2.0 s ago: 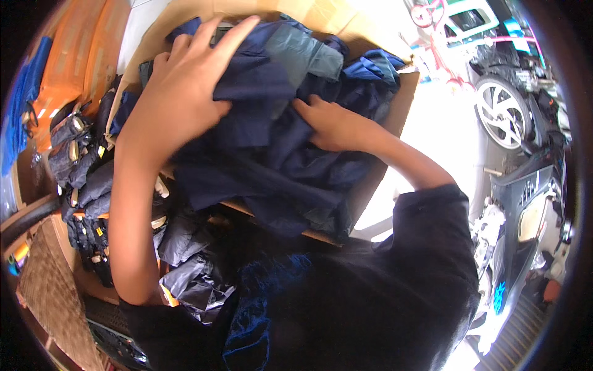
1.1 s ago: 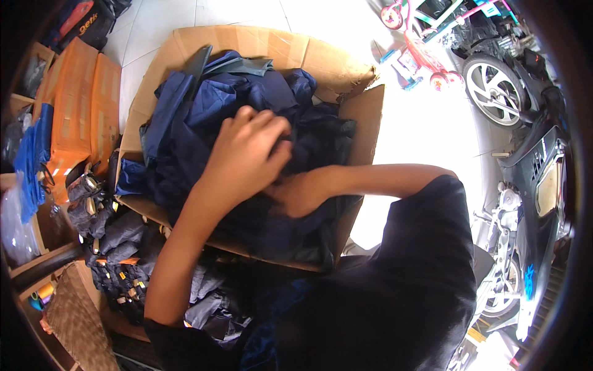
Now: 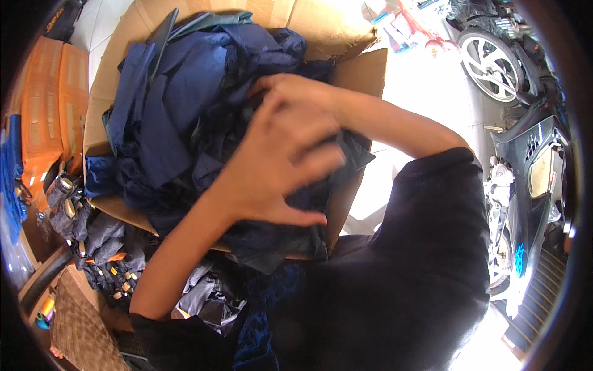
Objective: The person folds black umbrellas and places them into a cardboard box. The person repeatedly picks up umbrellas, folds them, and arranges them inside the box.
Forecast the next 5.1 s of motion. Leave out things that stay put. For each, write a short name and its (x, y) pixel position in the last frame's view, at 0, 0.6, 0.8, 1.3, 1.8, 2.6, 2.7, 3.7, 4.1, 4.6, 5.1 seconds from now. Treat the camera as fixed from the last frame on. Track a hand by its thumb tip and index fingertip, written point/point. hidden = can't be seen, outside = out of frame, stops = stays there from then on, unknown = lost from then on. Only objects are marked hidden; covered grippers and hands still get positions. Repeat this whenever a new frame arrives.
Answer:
pile of blue and grey umbrella sleeves: (218, 130) (220, 132) (213, 133) (213, 134) (197, 144) (205, 126) (203, 128) (196, 122) (135, 197) stops
black umbrella sleeve: hidden hidden hidden hidden hidden hidden hidden (289, 119) (301, 85) (136, 240) (184, 322)
left hand: (314, 211)/(342, 152) (220, 127)/(222, 112) (218, 120)/(217, 105) (236, 97)/(223, 67) (211, 103)/(233, 74) (269, 193)/(268, 165) (262, 188)/(259, 161) (253, 155)/(242, 135) (267, 161)/(256, 132) (152, 281)/(147, 273) (194, 336)/(187, 332)
right hand: (258, 110)/(233, 97) (329, 191)/(332, 174) (321, 224)/(292, 201) (249, 145)/(248, 132) (288, 184)/(282, 160) (258, 98)/(260, 95) (263, 106)/(266, 102) (269, 105)/(266, 94) (263, 52)/(259, 53) (89, 263)/(92, 231) (128, 295)/(131, 294)

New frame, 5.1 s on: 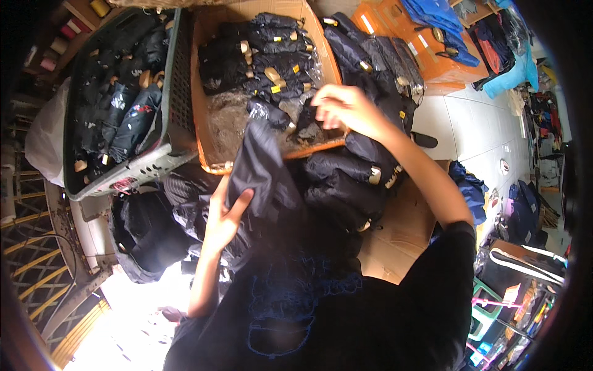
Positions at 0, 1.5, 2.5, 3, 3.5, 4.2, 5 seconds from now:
black umbrella sleeve: (259, 172) (235, 175) (257, 172) (249, 169) (250, 167) (242, 188) (246, 184)
folded black umbrella with white lettering: (269, 113) (302, 226) (305, 229) (298, 212) (287, 202) (274, 213) (278, 223)
left hand: (252, 190)/(249, 175) (237, 191)/(231, 188) (254, 191)/(249, 185) (262, 201)/(258, 193) (259, 195)/(257, 197) (258, 216)/(256, 216) (275, 216)/(259, 204)
right hand: (321, 106)/(316, 107) (310, 209)/(281, 221) (306, 214)/(272, 207) (297, 205)/(286, 205) (287, 216)/(287, 180) (273, 228)/(276, 199) (278, 213)/(279, 194)

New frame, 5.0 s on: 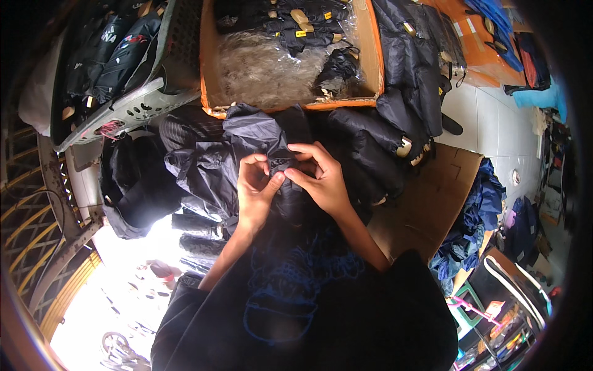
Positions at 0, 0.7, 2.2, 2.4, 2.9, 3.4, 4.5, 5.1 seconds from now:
black umbrella sleeve: (255, 133) (256, 131) (259, 153) (270, 159) (281, 158) (248, 149) (266, 96) (270, 113)
folded black umbrella with white lettering: (287, 185) (285, 182) (281, 195) (284, 197) (287, 190) (263, 176) (272, 120) (279, 126)
left hand: (284, 175)/(266, 158) (274, 175)/(266, 166) (279, 178)/(274, 167) (290, 195)/(286, 179) (280, 195)/(266, 170) (242, 162)/(261, 132) (303, 155)/(304, 131) (331, 190)/(321, 145)
right hand: (288, 172)/(292, 150) (292, 168)/(293, 158) (279, 193)/(292, 177) (296, 197)/(300, 171) (282, 194)/(281, 176) (295, 181)/(272, 168) (279, 176)/(273, 164) (293, 191)/(299, 145)

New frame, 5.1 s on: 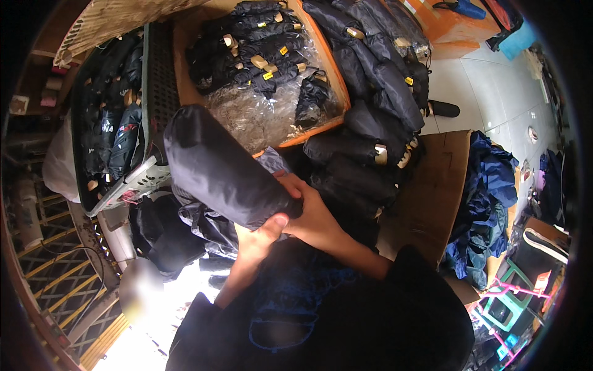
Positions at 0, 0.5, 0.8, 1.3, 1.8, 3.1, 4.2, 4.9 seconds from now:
black umbrella sleeve: (227, 169) (211, 165) (204, 167) (207, 180) (268, 169) hidden hidden hidden
folded black umbrella with white lettering: (236, 176) (223, 172) (219, 173) (219, 184) (270, 176) hidden hidden hidden
black umbrella sleeve: hidden hidden hidden hidden hidden (250, 153) (231, 143) (272, 140)
folded black umbrella with yellow tag: (312, 99) (312, 99) (312, 99) (312, 99) (312, 99) (312, 99) (297, 71) (309, 196)
left hand: (284, 219)/(276, 182) (236, 209)/(236, 154) (266, 206)/(259, 168) (276, 212)/(249, 159) (301, 197)/(275, 170) (254, 189)/(244, 180) (226, 165)/(216, 153) (267, 186)/(273, 147)
right hand: (263, 225)/(265, 185) (267, 211)/(274, 191) (262, 216)/(281, 183) (257, 216)/(273, 161) (278, 222)/(279, 173) (261, 174)/(263, 154) (299, 80)/(305, 59) (309, 186)/(291, 158)

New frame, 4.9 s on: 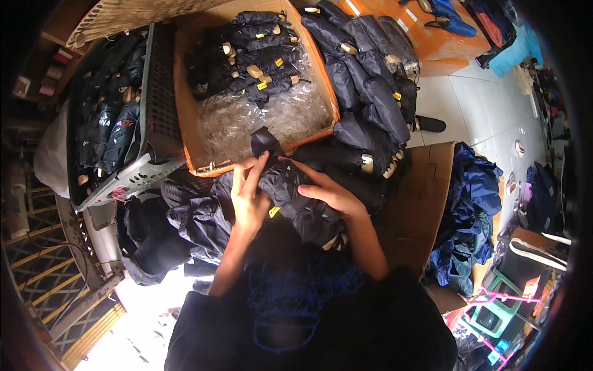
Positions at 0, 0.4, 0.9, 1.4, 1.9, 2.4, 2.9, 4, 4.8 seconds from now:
black umbrella sleeve: (265, 147) (269, 150) (258, 155) (252, 161) (250, 165) (254, 163) (252, 165) (249, 165) (241, 178)
folded black umbrella with yellow tag: (298, 200) (301, 211) (304, 211) (289, 210) (288, 212) (286, 210) (287, 206) (282, 213) (274, 226)
left hand: (257, 191)/(266, 153) (266, 196)/(267, 164) (255, 187)/(257, 171) (255, 185)/(252, 180) (261, 191)/(257, 185) (252, 190)/(251, 184) (256, 193)/(248, 183) (253, 197)/(249, 186) (247, 208)/(245, 207)
right hand: (298, 191)/(282, 164) (296, 213)/(277, 173) (293, 208)/(282, 178) (286, 205)/(287, 172) (282, 206)/(285, 173) (285, 219)/(279, 182) (285, 211)/(278, 182) (279, 215)/(273, 186) (280, 207)/(274, 195)

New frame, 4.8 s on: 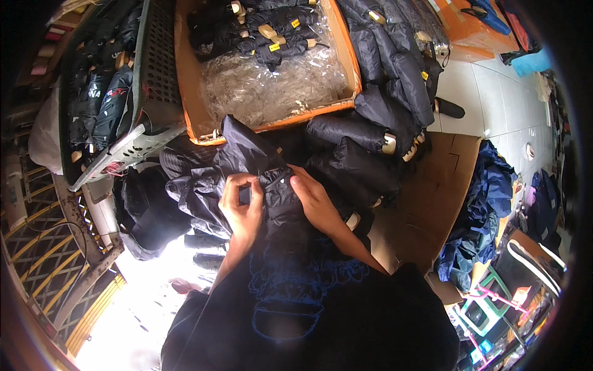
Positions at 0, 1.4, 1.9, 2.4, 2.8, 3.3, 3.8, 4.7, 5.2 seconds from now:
black umbrella sleeve: (248, 148) (245, 150) (245, 153) (246, 156) (249, 151) (244, 158) (245, 162) (259, 162) (249, 166)
folded black umbrella with yellow tag: (283, 204) (278, 213) (278, 216) (284, 217) (282, 217) (280, 219) (279, 224) (278, 226) (280, 230)
left hand: (254, 181)/(252, 180) (253, 191)/(254, 196) (257, 187)/(264, 177) (257, 192)/(267, 179) (262, 194)/(268, 178) (266, 188)/(266, 176) (252, 192)/(267, 180) (269, 194)/(280, 169) (270, 202)/(279, 184)
right hand: (290, 182)/(284, 168) (282, 191)/(285, 175) (280, 193)/(285, 176) (279, 183)/(278, 174) (280, 189)/(280, 183) (280, 204)/(280, 196) (277, 209)/(290, 195) (272, 212)/(270, 204) (273, 223)/(276, 203)

